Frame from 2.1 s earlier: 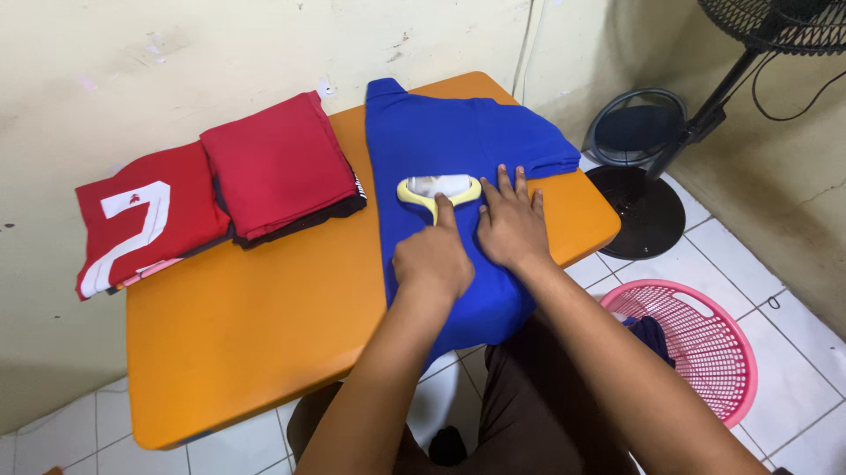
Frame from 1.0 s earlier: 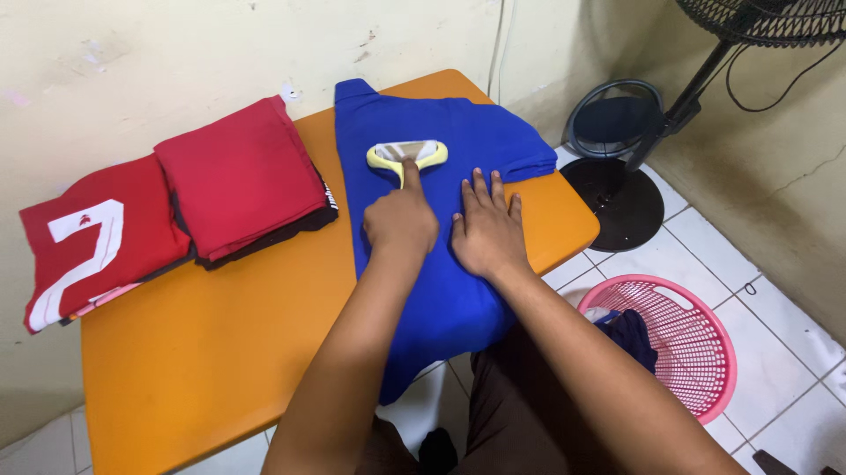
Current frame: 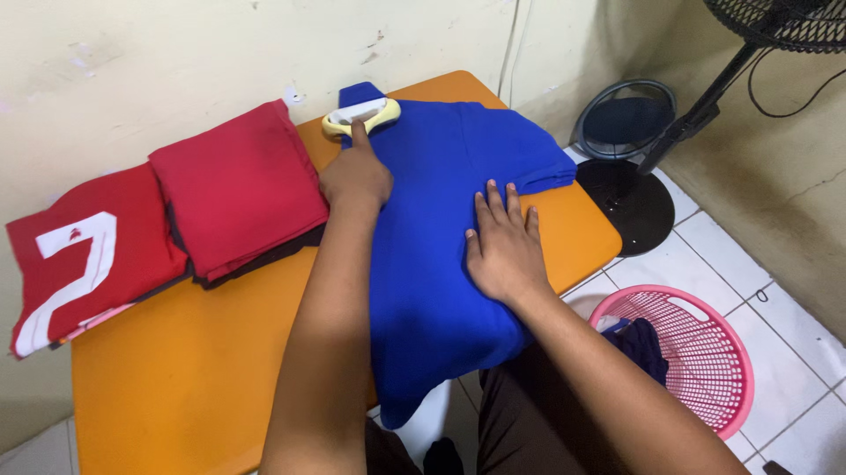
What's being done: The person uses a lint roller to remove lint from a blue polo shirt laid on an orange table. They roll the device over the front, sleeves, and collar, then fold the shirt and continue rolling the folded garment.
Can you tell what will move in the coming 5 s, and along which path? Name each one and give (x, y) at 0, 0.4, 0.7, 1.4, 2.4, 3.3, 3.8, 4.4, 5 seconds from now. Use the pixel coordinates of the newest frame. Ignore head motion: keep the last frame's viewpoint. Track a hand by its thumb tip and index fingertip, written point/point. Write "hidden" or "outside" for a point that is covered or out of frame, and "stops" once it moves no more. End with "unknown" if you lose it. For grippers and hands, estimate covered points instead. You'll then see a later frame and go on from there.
yellow lint roller: (361, 119) (360, 107) (381, 124) (412, 305) (374, 145) (415, 313) (415, 360) (383, 211) (386, 232)
left hand: (369, 167)/(348, 115) (376, 164)/(354, 109) (402, 182)/(378, 124) (436, 394)/(404, 318) (393, 204)/(370, 145) (452, 402)/(407, 326) (441, 462)/(408, 384) (398, 282)/(378, 217) (403, 290)/(382, 236)
right hand: (470, 234)/(483, 192) (470, 232)/(483, 191) (473, 231)/(486, 189) (471, 239)/(476, 199) (465, 239)/(472, 199) (468, 233)/(474, 193) (459, 240)/(454, 193) (449, 250)/(438, 203) (451, 251)/(440, 206)

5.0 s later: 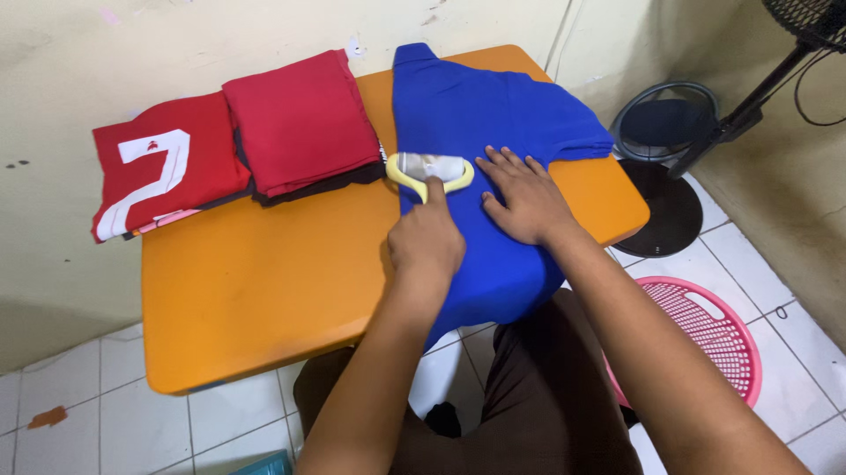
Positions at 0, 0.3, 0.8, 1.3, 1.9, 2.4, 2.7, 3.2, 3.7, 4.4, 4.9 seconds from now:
yellow lint roller: (431, 172) (424, 266) (427, 251) (434, 167) (433, 212) (434, 234) (439, 185) (440, 176) (436, 252) (440, 189) (443, 171)
left hand: (439, 225)/(426, 176) (444, 339)/(418, 280) (443, 316)/(419, 261) (449, 220)/(435, 182) (443, 276)/(425, 220) (440, 300)/(423, 244) (447, 239)/(427, 184) (451, 232)/(438, 189) (448, 324)/(427, 267) (450, 244)/(431, 191) (453, 229)/(437, 183)

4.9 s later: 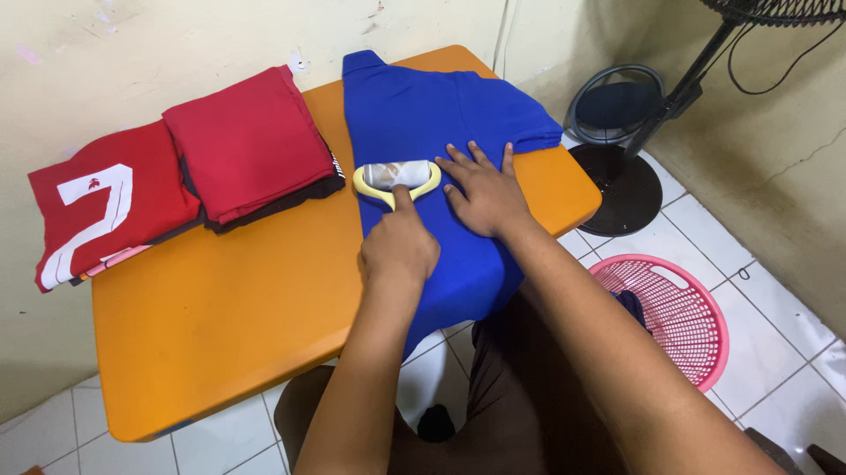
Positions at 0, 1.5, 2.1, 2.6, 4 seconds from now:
yellow lint roller: (398, 178) (402, 178) (401, 188) (400, 152) (395, 153)
left hand: (415, 234)/(395, 190) (425, 231)/(402, 192) (418, 240)/(397, 200) (428, 198)/(399, 167) (421, 198)/(393, 166)
right hand: (449, 191)/(440, 161) (447, 194)/(450, 154) (446, 194)/(458, 155) (448, 193)/(462, 153) (444, 189)/(484, 143)

